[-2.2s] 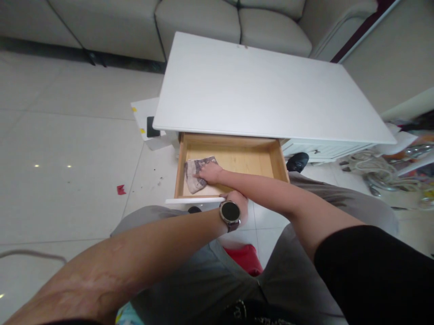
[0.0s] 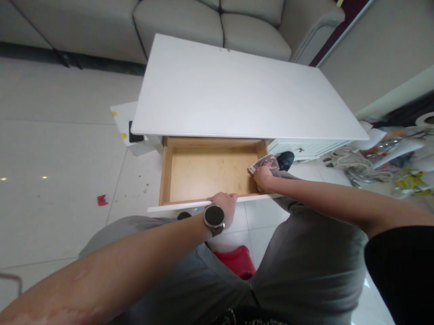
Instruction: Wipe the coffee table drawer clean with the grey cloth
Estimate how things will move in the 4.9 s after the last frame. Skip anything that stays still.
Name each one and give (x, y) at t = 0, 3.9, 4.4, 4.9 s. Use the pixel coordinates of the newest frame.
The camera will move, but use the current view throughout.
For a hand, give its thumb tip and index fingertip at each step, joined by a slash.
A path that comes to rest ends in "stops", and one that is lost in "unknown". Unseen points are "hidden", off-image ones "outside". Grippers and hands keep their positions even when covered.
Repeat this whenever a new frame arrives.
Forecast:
left hand: (226, 202)/(230, 199) (241, 217)/(255, 206) (318, 266)/(270, 264) (280, 220)/(247, 239)

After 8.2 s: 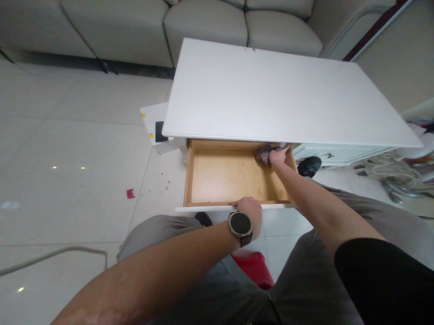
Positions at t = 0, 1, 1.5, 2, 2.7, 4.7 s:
grey patterned cloth: (269, 153) (267, 153) (267, 154) (267, 154) (267, 153) (200, 154)
right hand: (273, 153)/(288, 144) (269, 154)/(284, 145) (267, 153)/(283, 146) (268, 155)/(283, 146) (267, 153)/(283, 146) (199, 151)/(203, 142)

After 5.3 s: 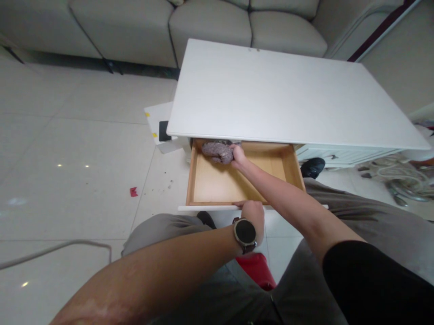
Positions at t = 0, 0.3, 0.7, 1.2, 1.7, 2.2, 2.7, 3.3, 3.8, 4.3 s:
grey patterned cloth: (231, 157) (245, 159) (267, 162) (237, 167) (264, 163) (271, 164) (273, 163) (272, 163) (272, 163) (246, 163)

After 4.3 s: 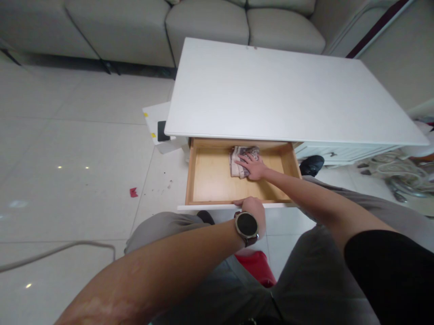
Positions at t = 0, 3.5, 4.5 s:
grey patterned cloth: (245, 162) (209, 175) (249, 159)
right hand: (249, 176)/(235, 161) (204, 192)/(196, 177) (248, 173)/(241, 159)

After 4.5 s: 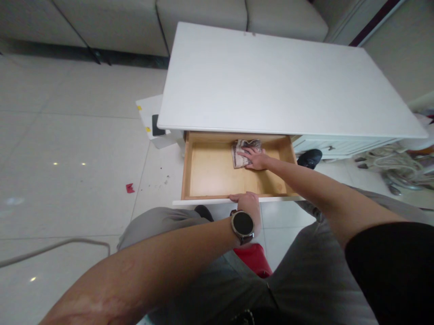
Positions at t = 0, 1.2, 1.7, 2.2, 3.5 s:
grey patterned cloth: (247, 153) (265, 174) (233, 174) (206, 174) (285, 170)
right hand: (246, 167)/(238, 153) (262, 190)/(254, 173) (231, 191)/(221, 175) (207, 190)/(193, 177) (290, 179)/(279, 177)

